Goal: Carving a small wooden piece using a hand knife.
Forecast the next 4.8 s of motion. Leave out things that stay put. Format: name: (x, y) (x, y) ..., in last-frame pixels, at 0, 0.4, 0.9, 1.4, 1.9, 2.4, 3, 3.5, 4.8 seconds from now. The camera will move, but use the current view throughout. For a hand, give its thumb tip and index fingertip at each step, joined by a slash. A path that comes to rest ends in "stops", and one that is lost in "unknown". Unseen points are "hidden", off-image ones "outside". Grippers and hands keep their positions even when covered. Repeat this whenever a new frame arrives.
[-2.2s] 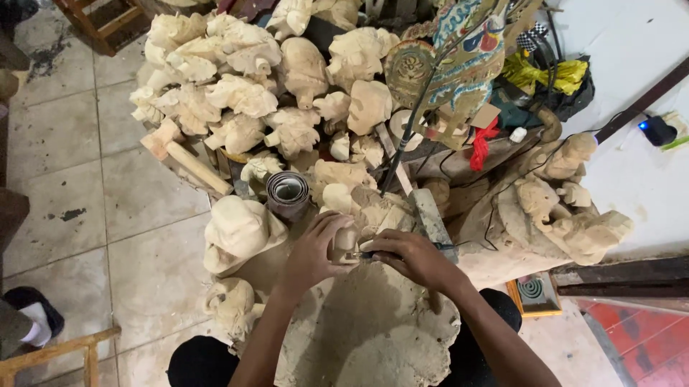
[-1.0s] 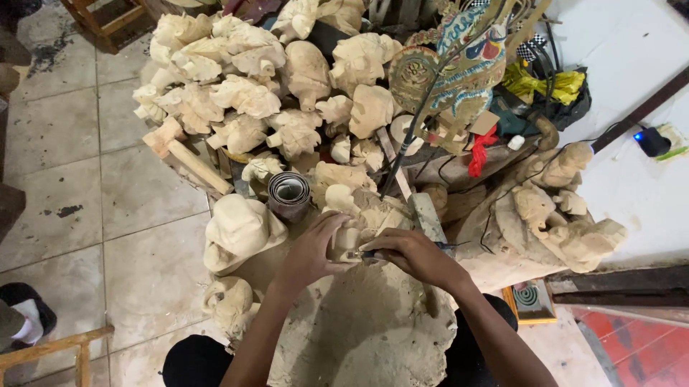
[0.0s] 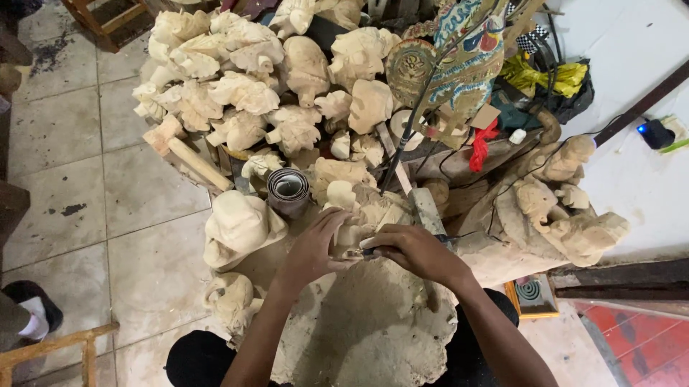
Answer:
black corded rotary carving tool: (385, 250) (388, 237) (385, 250) (385, 260) (385, 250) (381, 250) (382, 244) (385, 240) (380, 231)
left hand: (355, 259)/(356, 211) (355, 262)/(351, 214) (351, 263)/(342, 217) (351, 262)/(343, 216) (350, 263)/(342, 217) (349, 261)/(335, 213) (354, 264)/(338, 216) (357, 265)/(343, 215) (352, 268)/(336, 216)
right hand: (372, 250)/(364, 244) (375, 236)/(368, 228) (373, 249)/(366, 239) (374, 256)/(365, 252) (373, 248)/(361, 236) (368, 248)/(358, 237) (372, 241)/(362, 231) (373, 238)/(364, 229) (368, 229)/(358, 218)

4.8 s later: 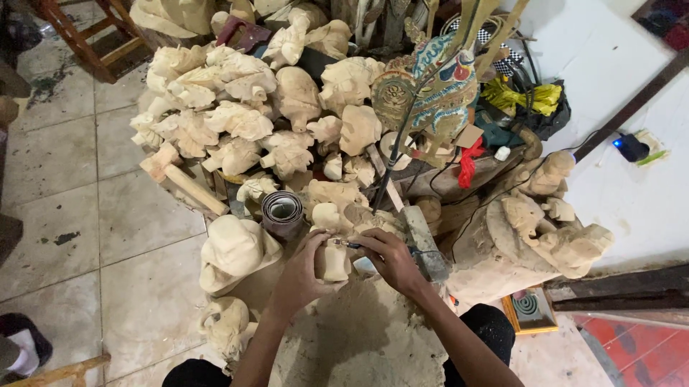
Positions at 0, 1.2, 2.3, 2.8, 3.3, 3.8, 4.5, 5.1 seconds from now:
black corded rotary carving tool: (372, 248) (371, 250) (380, 245) (386, 243) (384, 243) (382, 244) (380, 245) (372, 249)
right hand: (361, 246)/(351, 236) (358, 247)/(350, 237) (367, 244)/(360, 233) (375, 240)/(369, 229) (373, 241)/(368, 233) (365, 244)/(361, 237) (365, 244)/(358, 236) (359, 245)/(354, 238)

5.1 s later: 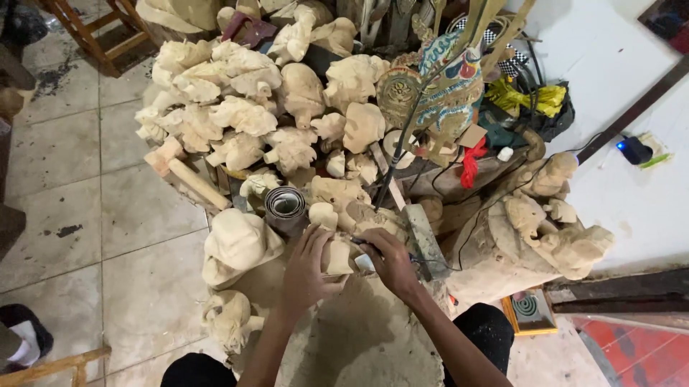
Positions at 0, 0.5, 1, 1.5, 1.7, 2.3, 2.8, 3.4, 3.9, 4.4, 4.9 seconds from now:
black corded rotary carving tool: (374, 247) (375, 249) (373, 250) (377, 250) (378, 251) (388, 244) (385, 242) (384, 240) stops
left hand: (348, 275)/(332, 234) (344, 280)/(330, 237) (345, 283)/(331, 238) (344, 282)/(332, 238) (345, 284)/(333, 240) (345, 279)/(336, 238) (351, 276)/(333, 223) (358, 273)/(342, 224) (358, 273)/(339, 220) (355, 271)/(335, 222) (360, 271)/(336, 225)
right hand: (360, 242)/(356, 235) (365, 243)/(360, 235) (362, 246)/(359, 236) (366, 247)/(361, 237) (359, 250)/(357, 240) (376, 242)/(371, 234) (371, 242)/(366, 232) (369, 238)/(364, 234) (369, 238)/(369, 233) (370, 233)/(364, 226) (369, 240)/(365, 229)

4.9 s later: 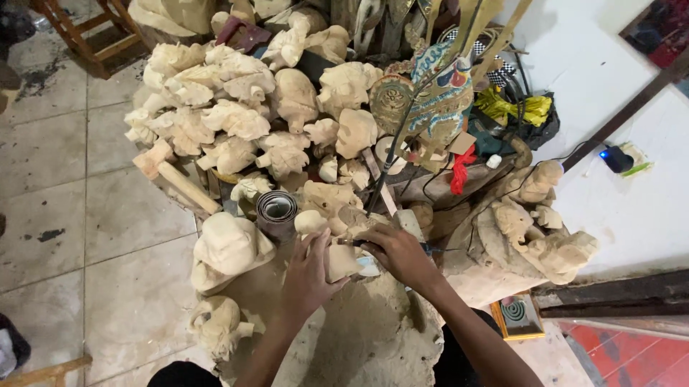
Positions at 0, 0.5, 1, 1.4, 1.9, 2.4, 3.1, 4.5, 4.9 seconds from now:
small pale wooden carving: (337, 254) (334, 255) (333, 254) (333, 256) (329, 257) (328, 258) (325, 263) stops
black corded rotary carving tool: (378, 244) (377, 245) (377, 246) (378, 247) (371, 252) (372, 251) (376, 253) (357, 267) (358, 268)
left hand: (351, 278)/(327, 232) (350, 281)/(324, 234) (350, 280)/(322, 234) (347, 284)/(320, 236) (338, 286)/(317, 239) (337, 288)/(310, 237) (334, 295)/(323, 248) (337, 296)/(314, 248) (335, 297)/(315, 249)
right hand: (360, 248)/(356, 236) (363, 246)/(358, 234) (362, 247)/(359, 236) (365, 247)/(360, 236) (360, 251)/(353, 242) (361, 245)/(353, 236) (365, 250)/(358, 240) (350, 266)/(343, 257) (349, 267)/(342, 257)

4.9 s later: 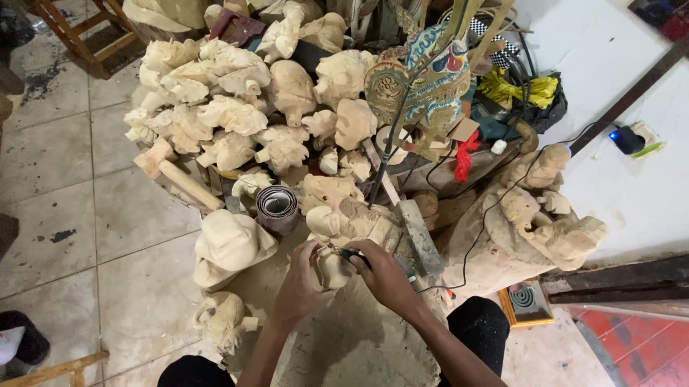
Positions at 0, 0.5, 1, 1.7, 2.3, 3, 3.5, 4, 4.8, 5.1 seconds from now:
black corded rotary carving tool: (361, 259) (372, 250) (379, 246) (381, 245) (382, 253) (376, 256) (375, 258) (377, 265) (374, 269) (374, 260)
left hand: (339, 288)/(316, 241) (344, 280)/(319, 236) (349, 283)/(332, 232) (353, 279)/(335, 230) (350, 275)/(331, 232) (344, 275)/(324, 234) (344, 274)/(321, 236) (344, 279)/(321, 235) (338, 284)/(328, 238) (342, 284)/(328, 238)
right hand: (351, 258)/(344, 249) (362, 251)/(356, 238) (363, 245)/(357, 239) (366, 248)/(360, 242) (366, 254)/(358, 245) (362, 256)/(353, 247) (362, 258)/(352, 250) (364, 264)/(354, 258) (361, 272)/(353, 268) (362, 259)/(353, 250)

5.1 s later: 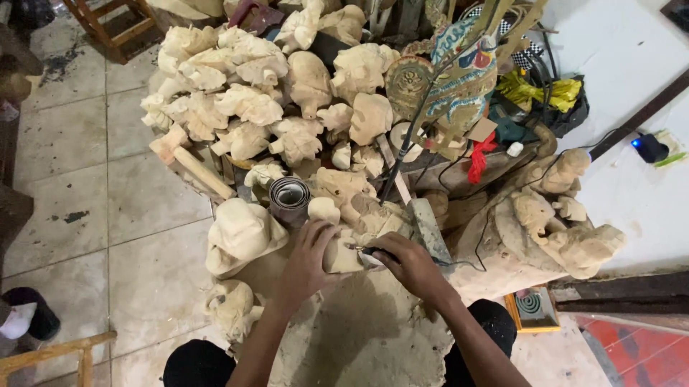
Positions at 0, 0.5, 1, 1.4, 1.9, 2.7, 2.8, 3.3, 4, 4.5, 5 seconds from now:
black corded rotary carving tool: (385, 254) (388, 240) (392, 239) (387, 241) (386, 241) (388, 253) (389, 254) (388, 255) (386, 245) (386, 251) (388, 257)

